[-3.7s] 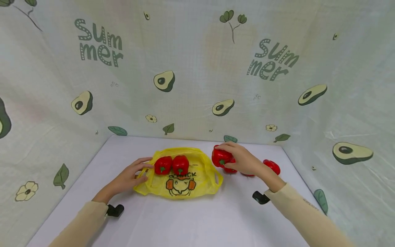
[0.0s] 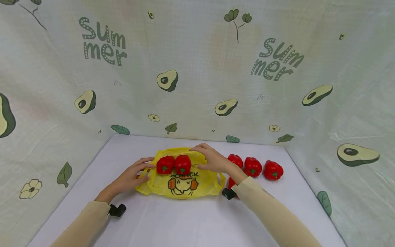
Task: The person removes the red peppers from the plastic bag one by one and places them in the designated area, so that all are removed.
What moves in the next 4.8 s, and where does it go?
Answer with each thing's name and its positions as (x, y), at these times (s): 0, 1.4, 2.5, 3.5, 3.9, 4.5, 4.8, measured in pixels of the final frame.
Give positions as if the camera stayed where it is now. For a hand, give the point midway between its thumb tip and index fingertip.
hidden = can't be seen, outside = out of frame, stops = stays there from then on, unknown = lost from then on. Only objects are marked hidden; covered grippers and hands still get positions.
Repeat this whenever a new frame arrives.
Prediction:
red bell pepper: (183, 165) (182, 166) (202, 158) (250, 162) (258, 169) (263, 179) (263, 183)
right hand: (194, 160) (180, 168) (200, 160) (251, 165) (261, 173) (265, 183) (264, 187)

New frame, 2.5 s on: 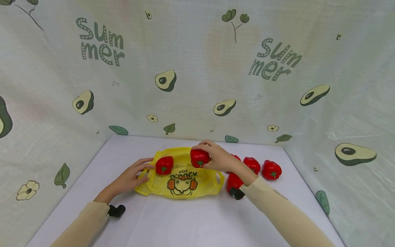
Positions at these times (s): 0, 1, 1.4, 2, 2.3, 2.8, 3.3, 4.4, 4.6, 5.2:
red bell pepper: (200, 158) (249, 162) (257, 168) (262, 179) (261, 183) (260, 186) stops
right hand: (198, 160) (249, 165) (259, 172) (264, 183) (263, 187) (260, 189) (259, 192) (259, 192) (259, 192) (261, 188)

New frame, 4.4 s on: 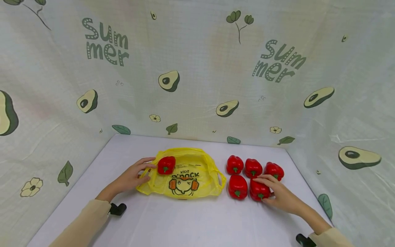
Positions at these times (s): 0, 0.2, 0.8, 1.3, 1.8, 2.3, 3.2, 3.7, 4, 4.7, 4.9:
right hand: (260, 194) (261, 194) (263, 190) (256, 176) (227, 163) (193, 161) (166, 167) (164, 166) (163, 167) (164, 168) (166, 169)

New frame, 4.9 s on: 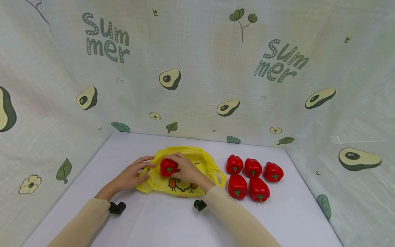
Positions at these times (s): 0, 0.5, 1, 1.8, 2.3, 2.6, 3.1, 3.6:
red bell pepper: (169, 167) (179, 167) (201, 163) (242, 162) (265, 170) (275, 175) (282, 186) (282, 194)
right hand: (166, 168) (177, 169) (200, 165) (244, 165) (269, 173) (279, 178) (286, 189) (285, 197)

